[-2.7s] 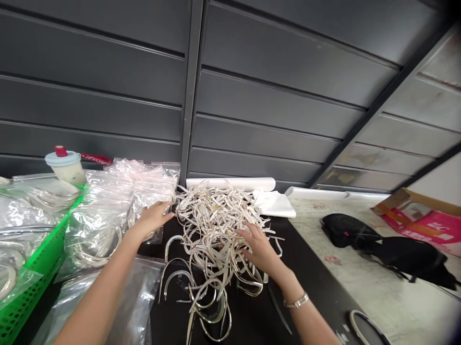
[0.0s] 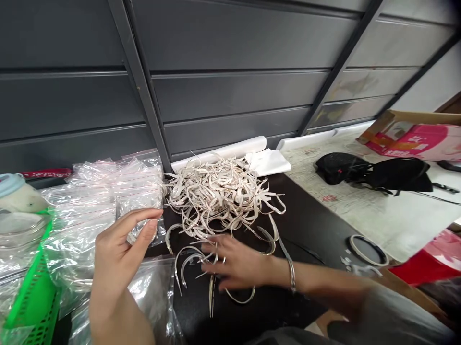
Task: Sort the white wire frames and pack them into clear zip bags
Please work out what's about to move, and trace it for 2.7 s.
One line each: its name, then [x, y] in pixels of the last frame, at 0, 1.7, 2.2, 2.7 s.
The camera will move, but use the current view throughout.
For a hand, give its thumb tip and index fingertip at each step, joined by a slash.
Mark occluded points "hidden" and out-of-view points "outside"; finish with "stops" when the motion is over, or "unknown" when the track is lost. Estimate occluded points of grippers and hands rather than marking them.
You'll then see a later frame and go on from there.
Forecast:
cream cup with blue lid and red strap: [16, 196] [9, 196] outside [41, 214]
left hand: [155, 220]/[160, 214] [28, 186]/outside outside [22, 187]/outside

